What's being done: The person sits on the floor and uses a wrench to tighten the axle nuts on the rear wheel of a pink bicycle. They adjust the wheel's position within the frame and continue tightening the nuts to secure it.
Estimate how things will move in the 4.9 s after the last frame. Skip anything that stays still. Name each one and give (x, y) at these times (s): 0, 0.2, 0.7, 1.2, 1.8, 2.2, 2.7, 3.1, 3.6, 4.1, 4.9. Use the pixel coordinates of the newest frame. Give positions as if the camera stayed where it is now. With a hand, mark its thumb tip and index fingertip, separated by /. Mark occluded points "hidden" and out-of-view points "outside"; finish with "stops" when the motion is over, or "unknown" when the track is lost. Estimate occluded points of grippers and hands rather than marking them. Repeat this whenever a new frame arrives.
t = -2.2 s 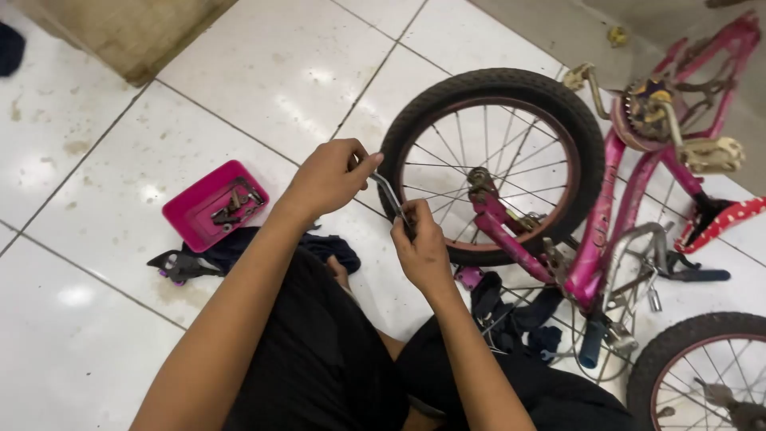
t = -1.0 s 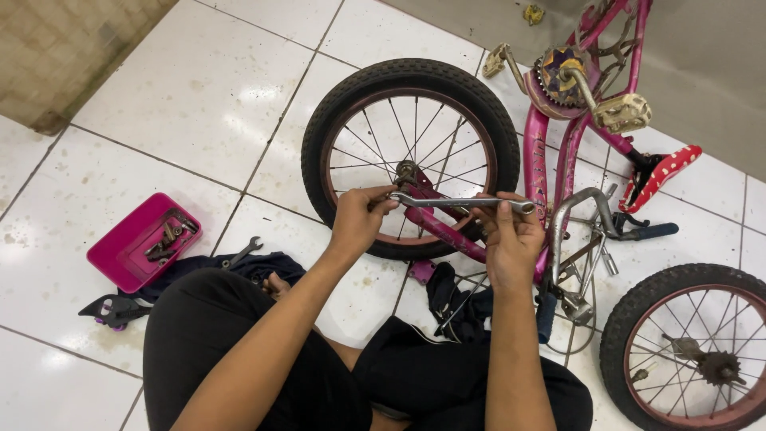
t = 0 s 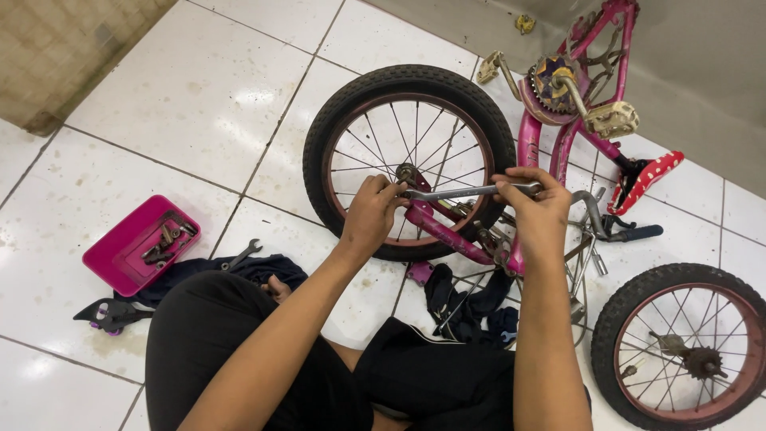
silver offset ring wrench: (467, 192) (466, 196) (464, 196) (463, 187) (466, 186) (469, 190) (467, 190) (468, 189) (481, 187) (470, 191) (483, 194)
left hand: (406, 197)/(406, 190) (404, 194)/(405, 192) (423, 208)/(404, 192) (420, 215)/(400, 191) (453, 215)/(451, 185) (516, 191)/(500, 199) (520, 187)/(509, 199) (519, 184)/(510, 196) (540, 196)/(499, 195) (513, 194)/(498, 205) (460, 203)/(451, 197)
right hand: (495, 184)/(506, 172) (496, 178)/(497, 183) (538, 164)/(516, 167) (536, 151)/(526, 175) (542, 149)/(518, 166) (492, 210)/(483, 199) (443, 206)/(449, 198) (419, 216)/(436, 207) (403, 226)/(433, 221) (403, 225)/(426, 227) (538, 182)/(533, 168)

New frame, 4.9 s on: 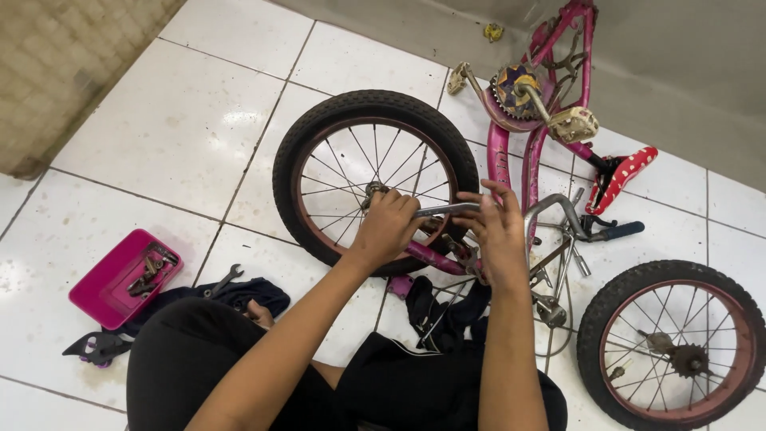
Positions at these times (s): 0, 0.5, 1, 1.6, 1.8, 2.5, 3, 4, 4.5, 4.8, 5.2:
silver offset ring wrench: (443, 210) (434, 219) (403, 194) (359, 177) (357, 173) (349, 166) (338, 160) (343, 162) (342, 160) stops
pink child's bicycle: (499, 182) (499, 182) (499, 182) (499, 182) (499, 182) (499, 182) (494, 175) (490, 177) (474, 165) stops
left hand: (425, 219)/(417, 214) (397, 226)/(399, 209) (373, 229)/(367, 215) (369, 219)/(355, 206) (371, 220)/(356, 210) (375, 218)/(362, 202) (394, 209)/(358, 199) (390, 213)/(355, 191) (324, 107)/(344, 76) (340, 94)/(375, 122) (344, 100)/(382, 111)
right hand: (488, 197)/(485, 183) (490, 203)/(494, 201) (420, 141)/(428, 127) (328, 130)/(318, 128) (323, 127)/(314, 133) (300, 80)/(296, 114) (291, 93)/(320, 130) (314, 96)/(326, 130) (358, 148)/(361, 117) (368, 244)/(396, 202) (359, 211)/(393, 195)

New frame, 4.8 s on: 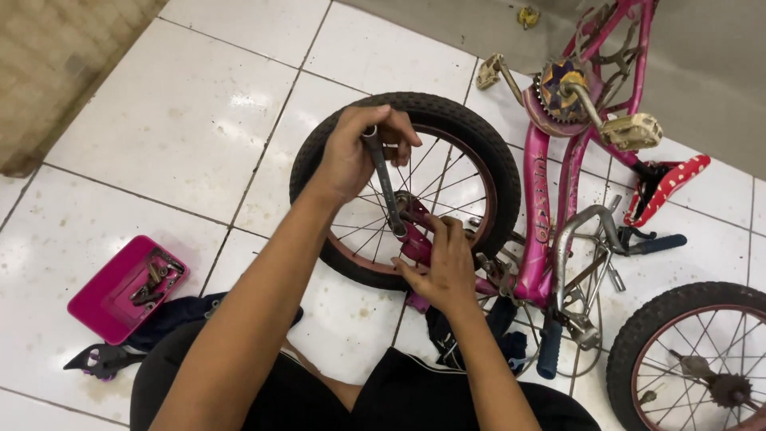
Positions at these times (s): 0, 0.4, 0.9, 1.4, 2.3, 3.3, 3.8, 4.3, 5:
pink child's bicycle: (535, 192) (535, 192) (529, 190) (536, 187) (539, 190) (551, 193) (554, 193) (556, 197) (546, 189)
left hand: (382, 103)/(419, 134) (386, 109)/(428, 122) (367, 95)/(411, 78) (352, 62)/(422, 60) (356, 74)/(397, 60) (254, 55)/(307, 16) (304, 65)/(363, 45) (379, 83)/(437, 131) (370, 95)/(416, 88)
right hand: (397, 263)/(430, 217) (389, 228)/(427, 209) (379, 187)/(381, 210) (386, 190)/(383, 207) (405, 263)/(416, 222) (399, 223)/(419, 233) (400, 223)/(421, 236) (390, 227)/(418, 234) (392, 221)/(418, 233)

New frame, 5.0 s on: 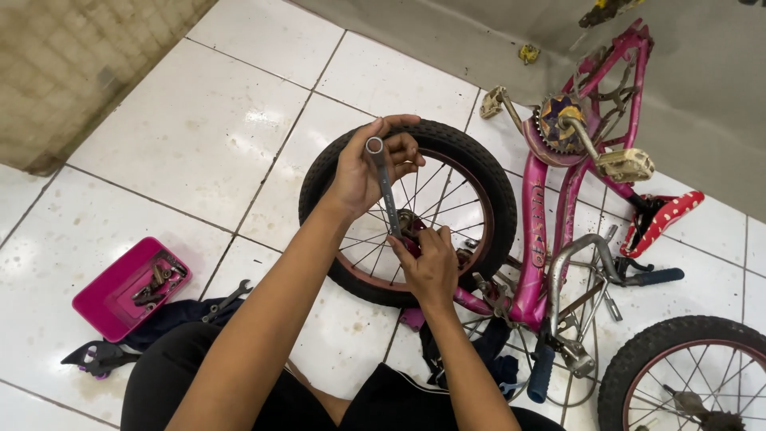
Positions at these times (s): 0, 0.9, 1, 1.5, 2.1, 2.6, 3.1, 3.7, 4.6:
left hand: (375, 120)/(417, 116) (364, 122)/(401, 110) (329, 113)/(372, 96) (346, 120)/(359, 73) (201, 117)/(212, 68) (342, 135)/(354, 99) (364, 135)/(366, 97) (399, 220)/(407, 208) (398, 214)/(381, 199)
right hand: (389, 238)/(414, 251) (392, 241)/(417, 255) (391, 242)/(416, 254) (393, 240)/(418, 252) (391, 240)/(416, 251) (392, 240)/(417, 251) (386, 244)/(417, 251) (386, 245)/(416, 249) (384, 257)/(419, 248)

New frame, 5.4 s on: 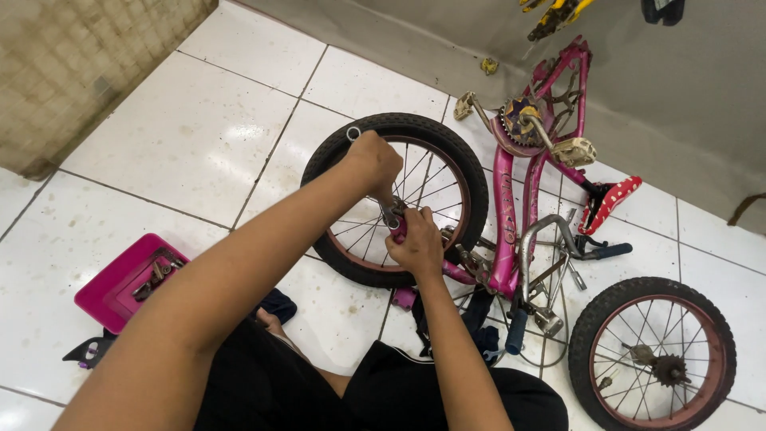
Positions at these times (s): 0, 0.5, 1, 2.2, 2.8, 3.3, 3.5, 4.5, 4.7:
silver offset ring wrench: (375, 180) (371, 178) (366, 178) (380, 175) (384, 174) (377, 179) (377, 173) (384, 176) (367, 197)
pink child's bicycle: (504, 201) (504, 202) (499, 190) (497, 186) (504, 192) stops
left hand: (385, 196)/(378, 179) (367, 156)/(353, 148) (363, 152)/(356, 151) (387, 118)/(376, 147) (370, 116)/(399, 147) (378, 175)/(383, 169) (385, 190)/(393, 186) (388, 238)/(391, 212) (392, 228)/(396, 214)
right hand: (393, 240)/(403, 227) (393, 240)/(404, 227) (391, 239)/(402, 223) (391, 233)/(401, 226) (395, 235)/(405, 227) (394, 238)/(406, 228) (391, 243)/(403, 223) (375, 147)/(366, 147) (354, 172)/(347, 173)

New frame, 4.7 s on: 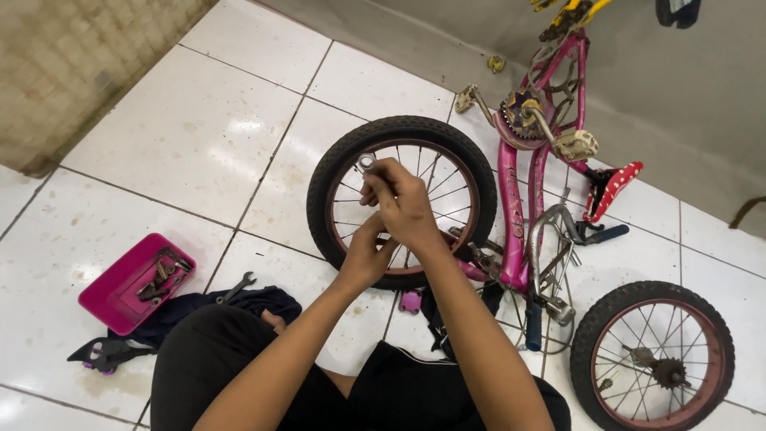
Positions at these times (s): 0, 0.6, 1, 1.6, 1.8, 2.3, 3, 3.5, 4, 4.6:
silver offset ring wrench: (381, 201) (454, 253) (460, 238) (458, 237) (458, 238) (456, 238) (470, 243) (468, 237) (464, 243) (455, 243)
left hand: (404, 231)/(407, 217) (409, 229)/(410, 219) (409, 223)/(390, 209) (440, 240)/(401, 221) (441, 243)/(398, 221) (486, 252)/(475, 248) (514, 263)/(497, 260) (511, 259)/(492, 250) (520, 258)/(490, 255) (517, 255)/(487, 245)
right hand: (368, 176)/(362, 176) (480, 262)/(482, 257) (487, 239)/(499, 232) (529, 230)/(516, 228) (530, 228)/(510, 241) (522, 219)/(500, 223) (409, 255)/(421, 254) (406, 241)/(434, 252) (414, 238)/(430, 251) (424, 253)/(426, 265)

